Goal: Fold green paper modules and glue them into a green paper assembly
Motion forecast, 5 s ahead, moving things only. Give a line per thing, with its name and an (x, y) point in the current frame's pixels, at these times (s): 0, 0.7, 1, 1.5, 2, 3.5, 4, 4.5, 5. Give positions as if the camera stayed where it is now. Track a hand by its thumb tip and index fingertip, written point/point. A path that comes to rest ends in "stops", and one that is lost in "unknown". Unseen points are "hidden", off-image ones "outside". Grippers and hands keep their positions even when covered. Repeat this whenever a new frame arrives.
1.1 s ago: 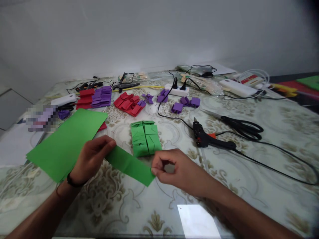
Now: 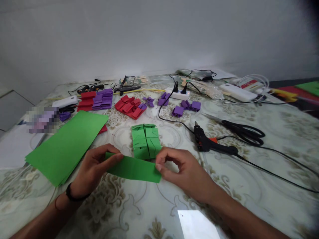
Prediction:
small green folding paper: (134, 168) (136, 171) (136, 172) (144, 169) (144, 172) (139, 166) (140, 174) (143, 179) (141, 184)
left hand: (124, 154)/(120, 160) (127, 159)/(133, 161) (132, 161)/(135, 158) (143, 183)/(143, 154) (142, 181)/(144, 159) (142, 179)/(142, 160) (136, 171)/(141, 160) (138, 167)/(142, 163) (123, 167)/(138, 171)
right hand: (157, 167)/(160, 171) (145, 177)/(145, 168) (141, 190)/(141, 167) (140, 181)/(142, 164) (139, 183)/(139, 166) (139, 187)/(137, 160) (147, 171)/(140, 159) (146, 170)/(143, 168) (154, 174)/(148, 177)

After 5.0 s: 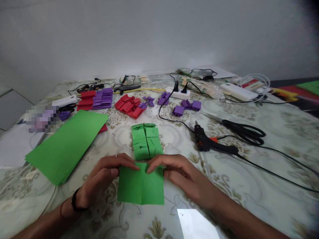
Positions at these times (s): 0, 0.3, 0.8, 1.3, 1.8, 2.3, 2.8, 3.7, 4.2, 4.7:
small green folding paper: (142, 184) (142, 186) (140, 190) (140, 190) (149, 181) (142, 190) (150, 172) (147, 184) (144, 186) (139, 192)
left hand: (123, 167)/(139, 170) (140, 175)/(140, 169) (139, 178)/(132, 185) (140, 178)/(138, 182) (129, 167)/(129, 169) (136, 180)/(136, 182) (122, 163)/(127, 158) (136, 210)/(150, 167) (132, 179)/(144, 172) (136, 168)/(138, 168)
right hand: (155, 173)/(148, 176) (143, 172)/(145, 174) (152, 184)/(152, 184) (147, 179)/(147, 185) (158, 170)/(157, 173) (149, 180)/(146, 184) (157, 159)/(159, 163) (148, 164)/(153, 168) (145, 164)/(148, 169) (146, 170)/(141, 170)

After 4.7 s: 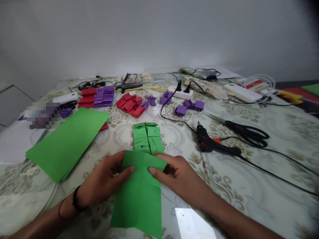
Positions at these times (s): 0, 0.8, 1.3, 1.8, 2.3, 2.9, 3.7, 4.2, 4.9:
small green folding paper: (140, 191) (146, 190) (142, 189) (140, 190) (141, 201) (139, 195) (134, 188) (133, 186) (137, 196)
left hand: (137, 168)/(139, 167) (135, 171)/(139, 166) (139, 167)/(134, 173) (142, 174)/(136, 182) (142, 180)/(130, 188) (142, 180)/(132, 190) (138, 173)/(134, 180) (138, 171)/(134, 180) (141, 179)/(132, 186)
right hand: (147, 169)/(142, 170) (162, 179)/(142, 168) (150, 168)/(142, 157) (146, 174)/(151, 180) (140, 175)/(150, 185) (142, 178)/(149, 186) (142, 173)/(149, 179) (142, 175)/(150, 177) (142, 174)/(148, 181)

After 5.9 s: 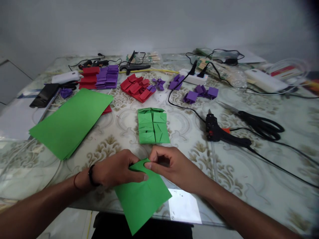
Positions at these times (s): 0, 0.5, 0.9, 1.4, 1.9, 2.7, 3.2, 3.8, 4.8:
small green folding paper: (142, 196) (141, 195) (141, 193) (141, 193) (142, 180) (133, 172) (144, 184) (133, 180) (154, 171)
left hand: (147, 177)/(131, 180) (147, 177)/(133, 180) (146, 177)/(133, 181) (145, 177)/(131, 179) (148, 167)/(134, 175) (132, 138)/(129, 149) (146, 158)/(147, 166) (137, 151)/(136, 159) (134, 150)/(132, 152)
right hand: (140, 167)/(154, 169) (139, 165)/(151, 169) (139, 166)/(152, 169) (139, 162)/(150, 170) (143, 157)/(151, 161) (156, 153)/(161, 156) (148, 162)/(151, 163) (160, 160)/(163, 161) (160, 155)/(163, 158)

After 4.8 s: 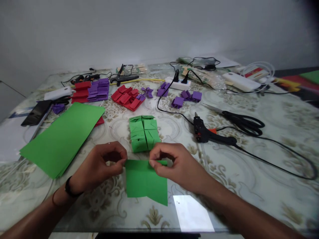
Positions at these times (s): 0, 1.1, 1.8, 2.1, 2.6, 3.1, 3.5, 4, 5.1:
small green folding paper: (146, 181) (138, 180) (136, 171) (137, 169) (136, 175) (136, 176) (136, 176) (134, 174) (133, 167)
left hand: (126, 161)/(125, 162) (136, 167)/(133, 165) (139, 171)/(133, 176) (141, 171)/(141, 171) (141, 171)/(141, 177) (141, 169)/(140, 177) (141, 170)/(141, 176) (139, 169)/(137, 176) (138, 164)/(133, 172)
right hand: (152, 163)/(154, 166) (143, 188)/(132, 188) (137, 170)/(151, 175) (138, 167)/(142, 154) (139, 164)/(154, 171) (139, 162)/(154, 170) (140, 162)/(156, 171) (142, 156)/(152, 174) (137, 168)/(154, 179)

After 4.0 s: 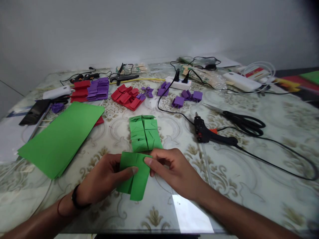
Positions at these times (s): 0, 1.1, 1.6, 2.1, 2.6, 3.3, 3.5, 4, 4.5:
small green folding paper: (134, 175) (133, 168) (130, 163) (132, 167) (134, 169) (134, 179) (135, 181) (138, 187) (149, 180)
left hand: (140, 170)/(138, 177) (138, 165)/(133, 173) (136, 164)/(134, 168) (136, 168)/(139, 165) (139, 168)/(141, 171) (141, 175)/(146, 180) (140, 177)/(146, 182) (143, 174)/(141, 180) (142, 176)/(134, 182)
right hand: (142, 157)/(153, 175) (137, 169)/(154, 180) (136, 170)/(151, 183) (135, 176)/(161, 180) (137, 169)/(160, 180) (138, 165)/(154, 181) (142, 162)/(154, 181) (141, 162)/(158, 179) (139, 167)/(144, 169)

